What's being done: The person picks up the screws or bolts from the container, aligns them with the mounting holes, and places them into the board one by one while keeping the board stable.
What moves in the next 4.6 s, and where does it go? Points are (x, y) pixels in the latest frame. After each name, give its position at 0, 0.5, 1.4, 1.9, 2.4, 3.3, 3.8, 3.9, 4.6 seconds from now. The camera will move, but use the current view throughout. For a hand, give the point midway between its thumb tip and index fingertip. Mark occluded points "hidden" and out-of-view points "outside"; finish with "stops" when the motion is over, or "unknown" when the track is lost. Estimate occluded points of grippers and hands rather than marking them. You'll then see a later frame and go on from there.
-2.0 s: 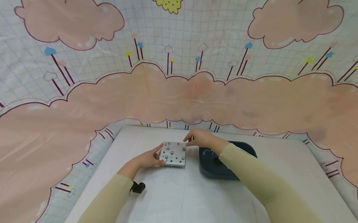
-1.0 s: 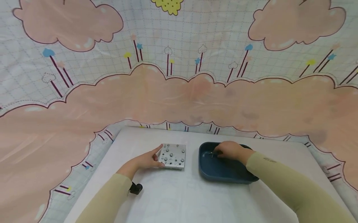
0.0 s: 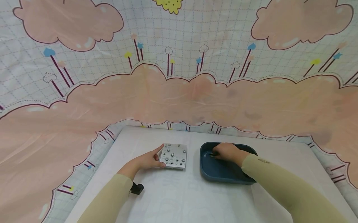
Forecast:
small silver screw: (213, 155) (214, 157) hidden hidden hidden (214, 155) (211, 153) (210, 153) (189, 148)
right hand: (211, 158) (211, 157) (211, 158) (211, 161) (211, 161) (211, 158) (207, 154) (205, 152) (186, 148)

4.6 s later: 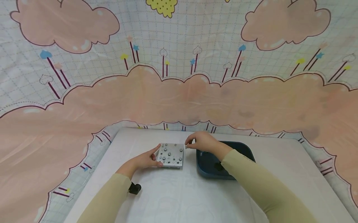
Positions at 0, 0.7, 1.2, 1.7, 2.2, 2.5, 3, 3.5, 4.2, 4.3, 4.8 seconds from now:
small silver screw: (186, 147) (167, 149) (161, 151) stops
right hand: (182, 147) (163, 149) (158, 151) (157, 152) (157, 154) (158, 151) (173, 145) (204, 151) (205, 152) (204, 152) (205, 155)

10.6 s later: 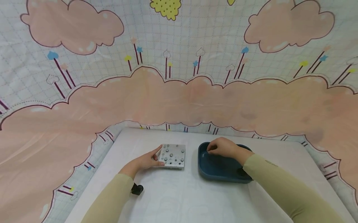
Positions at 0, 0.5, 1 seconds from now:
small silver screw: (208, 152) (194, 151) (178, 156)
right hand: (204, 153) (190, 151) (174, 156)

